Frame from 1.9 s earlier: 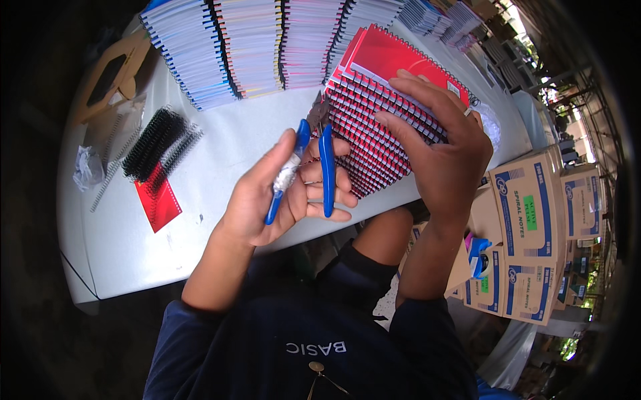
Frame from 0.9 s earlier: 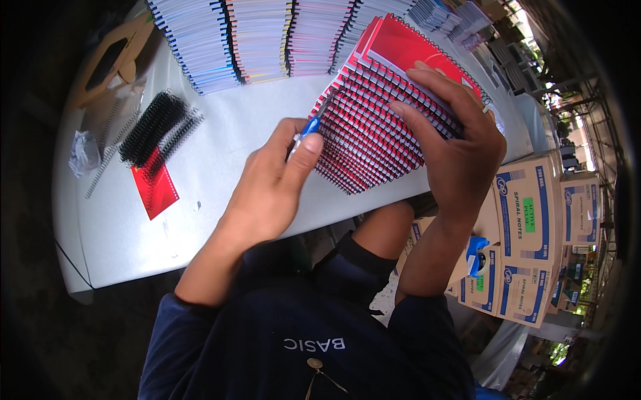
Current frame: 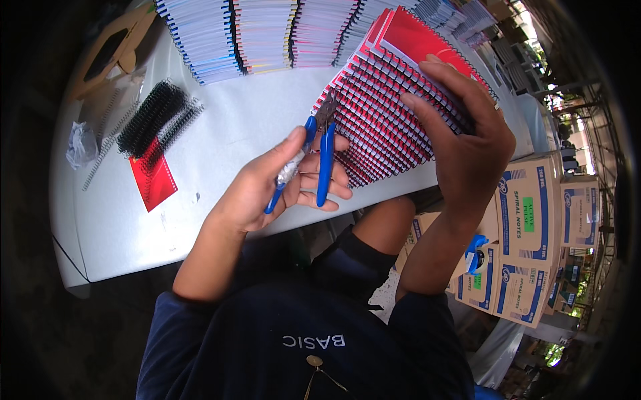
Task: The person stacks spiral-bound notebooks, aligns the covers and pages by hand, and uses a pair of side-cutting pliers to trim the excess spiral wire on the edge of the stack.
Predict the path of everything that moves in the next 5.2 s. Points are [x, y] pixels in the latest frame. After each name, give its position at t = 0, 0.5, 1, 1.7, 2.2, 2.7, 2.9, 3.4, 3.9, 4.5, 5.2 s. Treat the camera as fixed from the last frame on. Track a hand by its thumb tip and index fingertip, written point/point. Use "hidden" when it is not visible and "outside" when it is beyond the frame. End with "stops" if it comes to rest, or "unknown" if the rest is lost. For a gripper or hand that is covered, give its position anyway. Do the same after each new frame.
blue-handled side-cutting pliers: [314, 144] [303, 144] [299, 148] [300, 160] [296, 160] [301, 145] [297, 164] [295, 162] [294, 164] [295, 144] [294, 151]
stack of red spiral notebooks: [399, 98] [396, 97] [393, 98] [388, 101] [378, 106] [374, 110] [374, 109] [372, 109] [375, 111] [376, 116] [375, 120]
left hand: [297, 121]/[340, 145] [285, 119]/[339, 144] [286, 124]/[328, 149] [295, 147]/[321, 155] [293, 148]/[321, 156] [294, 149]/[313, 158] [292, 148]/[318, 158] [277, 141]/[323, 160] [277, 140]/[322, 164] [293, 150]/[298, 160] [298, 153]/[300, 161]
right hand: [408, 98]/[426, 69] [416, 97]/[429, 64] [410, 97]/[428, 68] [413, 96]/[432, 67] [420, 94]/[437, 62] stops

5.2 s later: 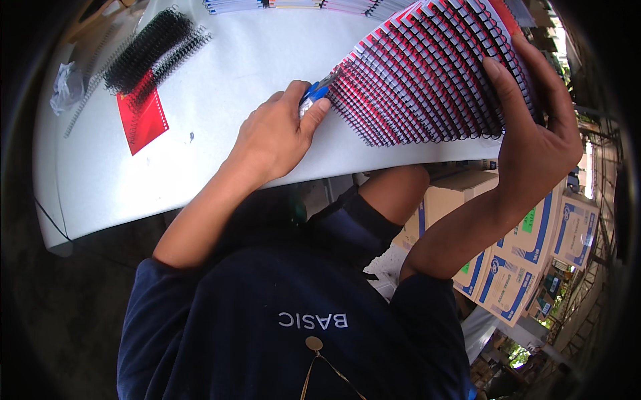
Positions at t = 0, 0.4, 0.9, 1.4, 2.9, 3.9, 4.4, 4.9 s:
blue-handled side-cutting pliers: [314, 93] [314, 94] [316, 96] [313, 110] [303, 113] [308, 114] [317, 97] [308, 102]
stack of red spiral notebooks: [434, 76] [432, 78] [434, 78] [436, 80] [432, 81] [433, 76] [429, 78] [417, 81]
left hand: [322, 96]/[318, 106] [319, 97]/[315, 108] [321, 98]/[313, 103] [302, 92]/[338, 109] [297, 88]/[332, 120] [309, 97]/[318, 120] [315, 102]/[308, 122] [311, 107]/[296, 121]
right hand: [493, 61]/[518, 40] [493, 63]/[518, 41] [494, 63]/[518, 42] [495, 64]/[519, 44] [499, 63]/[527, 43] [506, 66]/[546, 52] [380, 143]/[440, 109] [359, 147]/[441, 116]

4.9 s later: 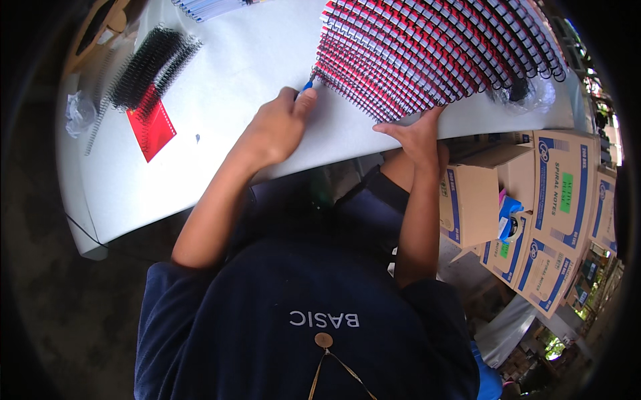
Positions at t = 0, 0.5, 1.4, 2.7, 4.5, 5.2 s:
blue-handled side-cutting pliers: [307, 86] [308, 79] [299, 104] [296, 103] [239, 63] [239, 63]
stack of red spiral notebooks: [421, 48] [412, 51] [404, 53] [390, 55] [414, 22] outside
left hand: [309, 91]/[301, 108] [305, 84]/[304, 106] [283, 80]/[320, 111] [288, 77]/[309, 110] outside unknown
right hand: [371, 126]/[456, 83] [367, 125]/[452, 81] [370, 118]/[451, 82] [369, 117]/[451, 79] [446, 61]/[435, 39] unknown

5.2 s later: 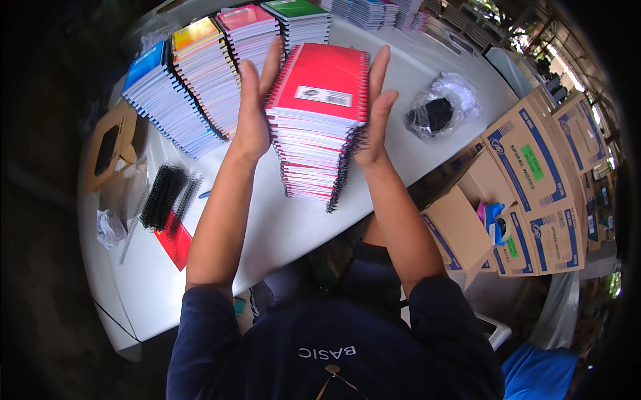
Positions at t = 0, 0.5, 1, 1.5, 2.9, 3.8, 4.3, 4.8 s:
blue-handled side-cutting pliers: [205, 195] [205, 195] [205, 195] [205, 195] [205, 195] [205, 195] [232, 229] [267, 231]
stack of red spiral notebooks: [319, 118] [307, 111] [305, 113] [306, 122] [330, 130] stops
left hand: [221, 63]/[264, 43] [232, 95]/[266, 92] [222, 140]/[236, 140] [251, 155]/[281, 156] [251, 159]/[273, 168] [238, 159]/[225, 151] [232, 209]/[256, 209] [284, 205]/[310, 208]
right hand: [413, 96]/[397, 49] [391, 107]/[387, 95] [348, 95]/[318, 105] [364, 147]/[344, 138] [331, 190]/[350, 153] [349, 199]/[422, 157] [245, 184]/[248, 183] [286, 188]/[285, 176]

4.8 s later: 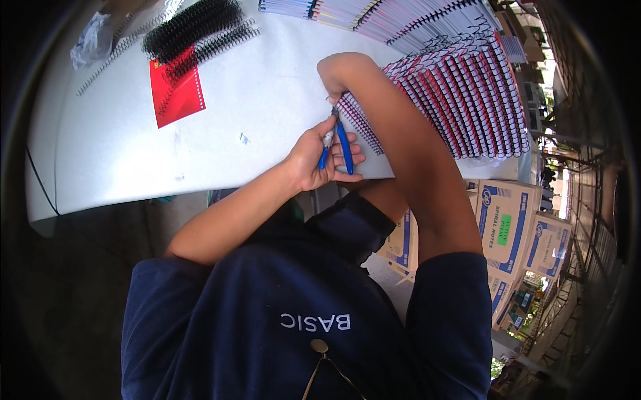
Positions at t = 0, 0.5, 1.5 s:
left hand: [330, 119]/[356, 140] [331, 116]/[349, 141] [330, 105]/[342, 134]
right hand: [334, 103]/[338, 92] [335, 93]/[335, 89] [336, 88]/[330, 87]

